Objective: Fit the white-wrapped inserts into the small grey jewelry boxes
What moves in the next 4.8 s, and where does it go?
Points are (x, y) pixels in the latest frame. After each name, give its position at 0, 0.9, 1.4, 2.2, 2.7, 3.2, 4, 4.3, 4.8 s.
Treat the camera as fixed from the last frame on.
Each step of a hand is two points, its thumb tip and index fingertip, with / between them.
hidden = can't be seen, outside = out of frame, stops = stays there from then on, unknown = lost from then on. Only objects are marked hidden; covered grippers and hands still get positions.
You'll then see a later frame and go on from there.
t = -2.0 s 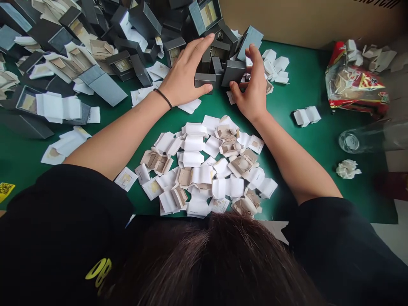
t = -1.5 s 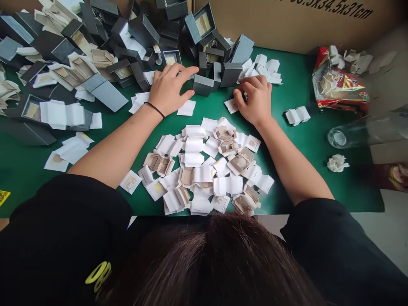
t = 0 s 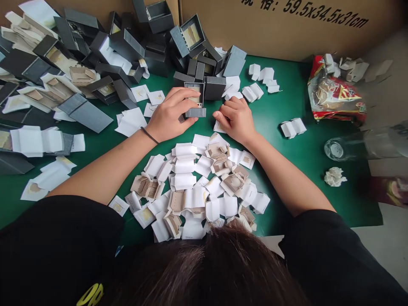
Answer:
small grey hinged jewelry box: (194, 99) (194, 97) (199, 102) (205, 109) (206, 112) stops
flat white lining card: hidden (218, 109) (220, 105) (199, 113) (201, 113) (201, 114) (198, 116) (200, 120) (202, 120)
small grey hinged jewelry box: (215, 87) (215, 87) (224, 86) (227, 92) stops
left hand: (198, 120)/(199, 110) (196, 115)/(187, 109) unknown
right hand: (214, 111)/(223, 120) (224, 108)/(212, 96) (225, 103)/(224, 94) (210, 118)/(205, 118) (205, 120)/(206, 121) (203, 123)/(203, 123) (207, 120)/(202, 118) (211, 119)/(199, 114) (211, 119)/(205, 120)

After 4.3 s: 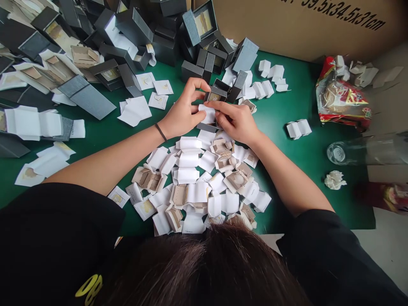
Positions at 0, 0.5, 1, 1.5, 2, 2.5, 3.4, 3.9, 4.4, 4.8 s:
left hand: (209, 113)/(208, 93) (205, 114)/(210, 93) (204, 114)/(210, 92) (207, 113)/(210, 92) (209, 112)/(210, 92) (209, 110)/(210, 91) (218, 111)/(211, 92) (208, 112)/(211, 91) stops
right hand: (219, 113)/(206, 107) (219, 113)/(212, 114) stops

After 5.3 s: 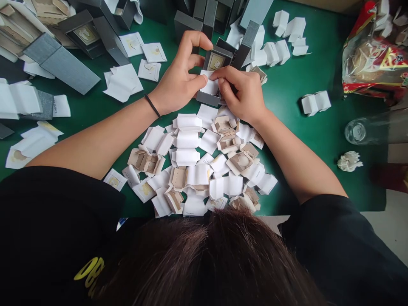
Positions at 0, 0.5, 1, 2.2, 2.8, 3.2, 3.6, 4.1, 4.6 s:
flat white lining card: (210, 82) (209, 83) (209, 83) (206, 90) stops
left hand: (207, 80)/(211, 50) (210, 80)/(212, 51) (208, 80)/(211, 51) (211, 80)/(217, 50) (211, 75)/(218, 55) (208, 85)/(218, 54) (206, 86)/(218, 54) (208, 91)/(219, 54) (206, 85)/(216, 53)
right hand: (220, 80)/(210, 83) (217, 80)/(211, 83) (216, 80)/(210, 83) (213, 86)/(207, 81) (214, 86)/(205, 81) (217, 84)/(206, 80) stops

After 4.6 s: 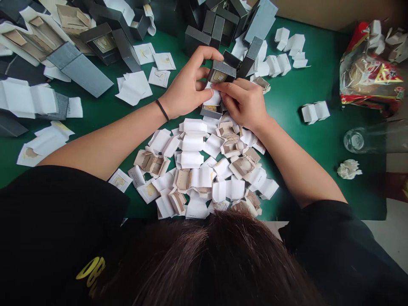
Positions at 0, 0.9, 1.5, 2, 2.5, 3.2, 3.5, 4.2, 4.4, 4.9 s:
small grey hinged jewelry box: (217, 87) (201, 73) (188, 55) (187, 54) (191, 63) (194, 78) (193, 75) (195, 78) (200, 74) (204, 77)
flat white lining card: (212, 96) (202, 81) (191, 63) (189, 61) (195, 70) (197, 85) (196, 84) (196, 87) (200, 83) (203, 76)
white-wrapped cardboard insert: hidden hidden hidden (203, 107) (236, 73) (219, 71) (216, 75) (219, 78) (223, 74) (229, 69)
white-wrapped cardboard insert: (191, 160) (191, 160) (191, 160) (185, 143) stops
white-wrapped cardboard insert: (192, 143) (192, 143) (192, 143) (189, 126) stops
white-wrapped cardboard insert: (164, 143) (164, 143) (164, 143) (159, 134) stops
left hand: (212, 92)/(223, 64) (206, 75)/(205, 57) (196, 62)/(199, 44) (192, 45)/(196, 44) (195, 65)/(201, 52) (198, 79)/(215, 54) (199, 76)/(215, 63) (202, 72)/(211, 69) (206, 76)/(212, 67) (213, 83)/(210, 64)
right hand: (223, 94)/(213, 88) (214, 104)/(215, 92) (217, 117)/(206, 104) (206, 116)/(196, 104) (243, 78)/(231, 73) (220, 90)/(218, 87) (219, 85)/(216, 83) (214, 97)/(223, 75) (218, 93)/(227, 73) (225, 90)/(228, 74)

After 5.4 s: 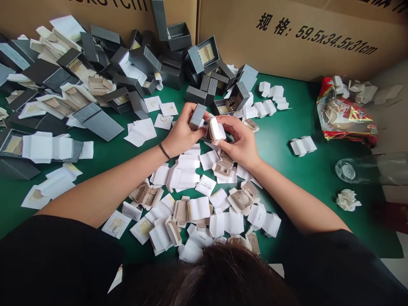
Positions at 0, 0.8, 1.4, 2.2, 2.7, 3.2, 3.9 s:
white-wrapped cardboard insert: (216, 130) (213, 126) (214, 127) (215, 128) (214, 125) stops
left hand: (215, 129)/(205, 115) (211, 128)/(201, 113) (213, 140)/(208, 118) (214, 149)/(212, 116) (216, 142)/(209, 119) (215, 140)/(207, 118) (210, 130)/(209, 113)

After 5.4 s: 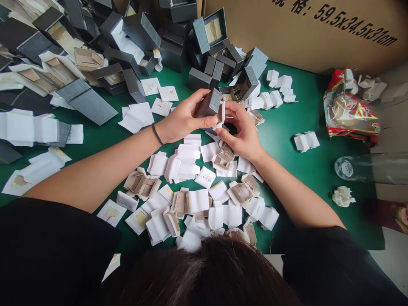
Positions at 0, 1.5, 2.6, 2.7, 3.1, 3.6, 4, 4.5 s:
white-wrapped cardboard insert: (221, 114) (220, 114) (214, 112) (213, 112) (216, 111) (215, 113) (217, 123) hidden
left hand: (217, 121)/(219, 100) (216, 122)/(220, 100) (215, 108)/(215, 97) (214, 108)/(214, 97) (216, 110)/(216, 94) (215, 108)/(215, 93) (215, 120)/(221, 99) (219, 135)/(227, 105)
right hand: (218, 132)/(220, 103) (219, 128)/(219, 105) (219, 129)/(215, 124) (218, 129)/(214, 126) (221, 129)/(216, 123) (222, 126)/(216, 116) (225, 125)/(220, 116) (223, 124)/(223, 118)

